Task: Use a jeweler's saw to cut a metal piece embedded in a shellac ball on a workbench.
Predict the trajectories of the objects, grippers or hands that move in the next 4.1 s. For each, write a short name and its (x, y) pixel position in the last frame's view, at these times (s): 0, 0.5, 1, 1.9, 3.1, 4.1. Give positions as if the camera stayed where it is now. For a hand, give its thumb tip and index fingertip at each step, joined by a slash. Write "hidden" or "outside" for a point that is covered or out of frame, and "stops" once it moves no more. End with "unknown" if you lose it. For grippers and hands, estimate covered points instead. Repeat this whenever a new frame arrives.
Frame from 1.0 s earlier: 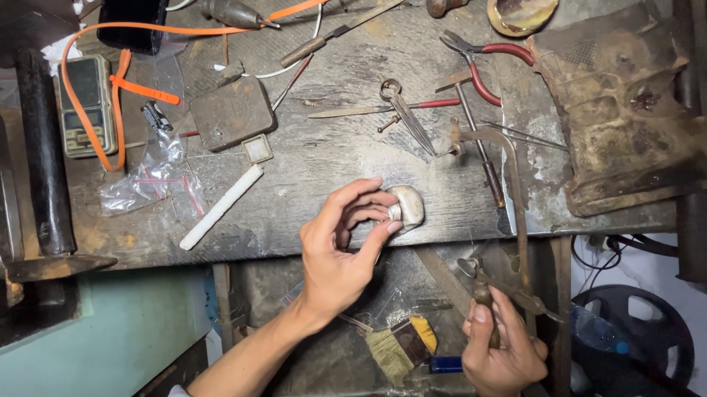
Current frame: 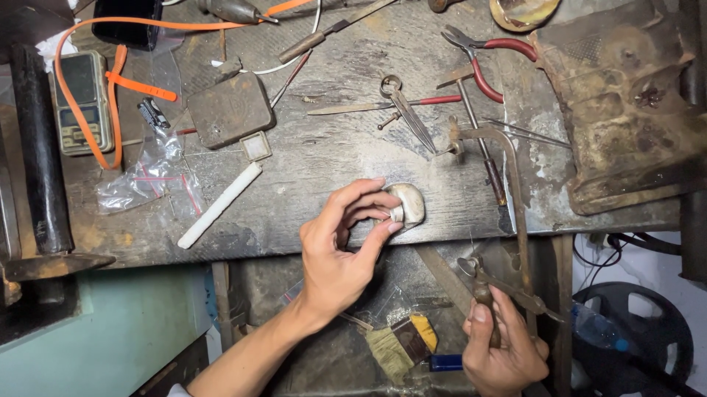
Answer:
jeweler's saw: (519, 226) (513, 229) (467, 231) (450, 219) (448, 236) (481, 227)
left hand: (399, 221)/(380, 183) (386, 211)/(398, 203) (399, 215)/(398, 197) (395, 208)/(395, 203) (393, 204)/(388, 212) (394, 211)/(399, 195)
right hand: (482, 302)/(495, 289) (478, 307)/(486, 294) (458, 314)/(470, 304) (439, 298)/(441, 281) (449, 316)/(446, 297) (467, 318)/(474, 301)

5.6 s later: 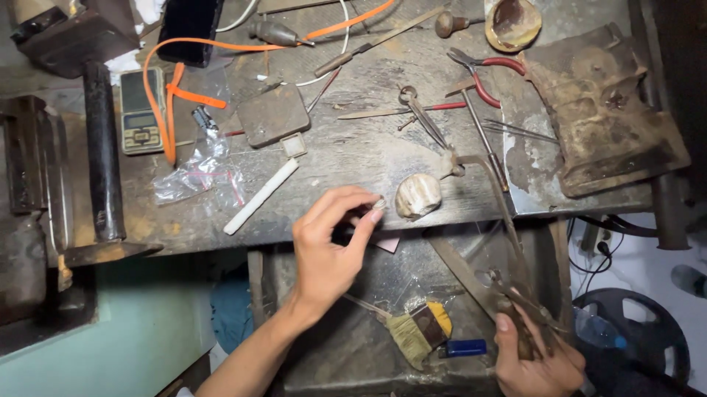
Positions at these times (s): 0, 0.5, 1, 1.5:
jeweler's saw: (514, 243) (523, 244) (561, 236) (560, 228)
left hand: (379, 209)/(377, 199) (371, 274)/(389, 257) (367, 255)/(365, 235) (386, 226)/(379, 200)
right hand: (507, 310)/(518, 301) (528, 308)/(543, 297) (528, 306)/(556, 276) (503, 292)/(517, 266)

